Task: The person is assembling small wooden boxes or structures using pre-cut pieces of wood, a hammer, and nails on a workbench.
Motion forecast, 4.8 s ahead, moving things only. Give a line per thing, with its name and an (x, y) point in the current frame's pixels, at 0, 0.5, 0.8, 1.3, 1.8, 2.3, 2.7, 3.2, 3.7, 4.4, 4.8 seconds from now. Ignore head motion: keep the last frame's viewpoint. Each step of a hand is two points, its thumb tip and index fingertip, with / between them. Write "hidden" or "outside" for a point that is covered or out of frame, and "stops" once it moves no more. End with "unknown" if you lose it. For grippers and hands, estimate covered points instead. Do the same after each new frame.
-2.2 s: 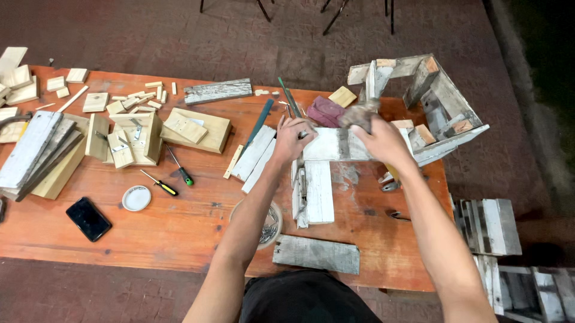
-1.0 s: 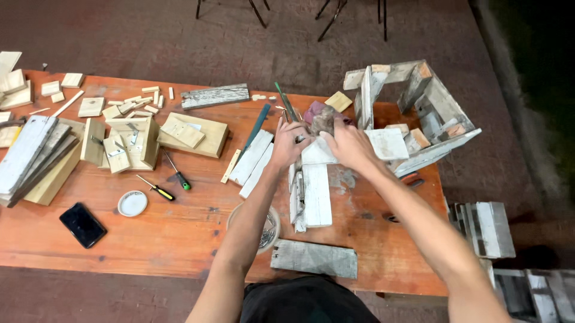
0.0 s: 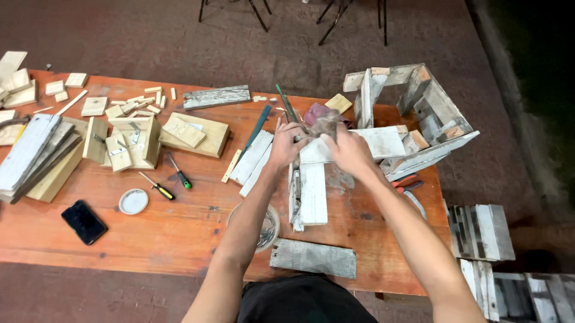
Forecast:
ball-peen hammer with yellow handle: (340, 139) (408, 150) (410, 153) (410, 157) (410, 159) (409, 162) (400, 144) (348, 134) (325, 130) (328, 133) (329, 133)
left hand: (309, 139)/(306, 140) (312, 143)/(307, 137) (313, 143)/(312, 133) (314, 165)/(310, 129) (313, 170)/(310, 131) (312, 171)/(311, 132) (311, 169)/(306, 130) (310, 172)/(305, 133) (310, 173)/(305, 135) (311, 171)/(306, 133) (311, 169)/(306, 131)
right hand: (321, 139)/(334, 131) (395, 132)/(404, 143) (401, 135)/(404, 144) (403, 139)/(404, 148) (404, 143)/(407, 153) (400, 147)/(404, 157) (388, 142)/(402, 146) (329, 137)/(341, 131) (315, 135)/(324, 120) stops

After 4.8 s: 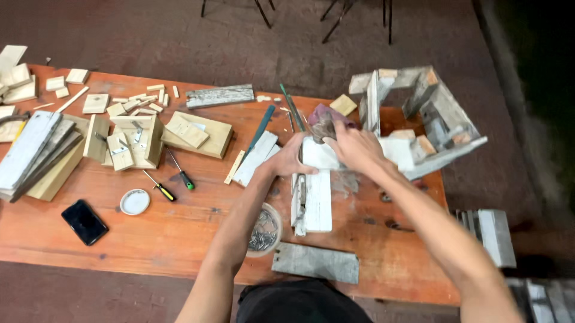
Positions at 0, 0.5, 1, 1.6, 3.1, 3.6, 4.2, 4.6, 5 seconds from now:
ball-peen hammer with yellow handle: (337, 139) (335, 148) (346, 142) (347, 144) (347, 198) (377, 210) (394, 231) (378, 231) (378, 227)
white plank with dark stripe: (358, 153) (358, 155) (356, 155) (353, 159) (362, 139) (372, 131) (313, 182) (309, 196) (316, 193)
white slatted wooden panel: (312, 199) (311, 200) (310, 199) (308, 201) (316, 206) (338, 207) stops
left hand: (317, 174)/(312, 135) (316, 174)/(311, 135) (317, 175)/(313, 136) (315, 177)/(313, 139) (332, 167)/(321, 136) (349, 159)/(327, 140) (299, 207)/(278, 199) (301, 223)/(277, 210) (315, 226)/(287, 208)
right hand: (325, 143)/(336, 127) (323, 150)/(334, 137) (334, 146)/(351, 132) (335, 146)/(352, 132) (341, 182)/(341, 186) (373, 194)/(372, 200) (394, 215)/(391, 224) (379, 212)/(377, 223) (377, 211)/(376, 221)

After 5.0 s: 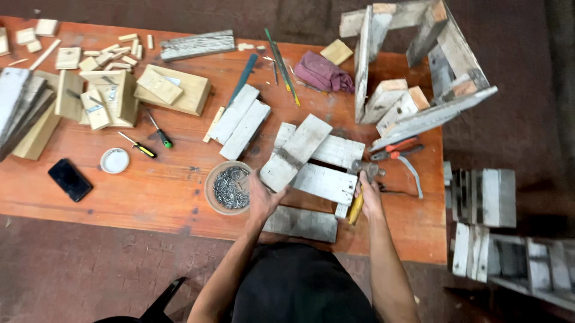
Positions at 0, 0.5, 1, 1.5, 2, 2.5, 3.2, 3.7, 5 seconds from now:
ball-peen hammer with yellow handle: (361, 188) (354, 177) (358, 189) (373, 202) (370, 200) (370, 196) (368, 208) (370, 202) (370, 202)
white slatted wooden panel: (322, 170) (322, 170) (311, 160) stops
pliers with orange-black handles: (397, 151) (397, 151) (397, 151) (397, 151) (397, 151) (397, 151) (397, 151) (397, 151) (382, 155)
left hand: (288, 188)/(260, 168) (284, 192)/(256, 168) (315, 202)/(319, 165) (323, 193)/(333, 160) (322, 195)/(333, 162) (332, 186)/(335, 161) (339, 171)/(338, 170) (339, 159)/(339, 159) (334, 162)/(336, 163)
right hand: (362, 171)/(361, 182) (354, 158)/(352, 170) (353, 170)/(355, 179) (364, 186)/(367, 192) (360, 185)/(365, 193) (360, 181)/(363, 189) (356, 195)/(361, 200) (376, 166)/(387, 167) (379, 179)/(396, 160)

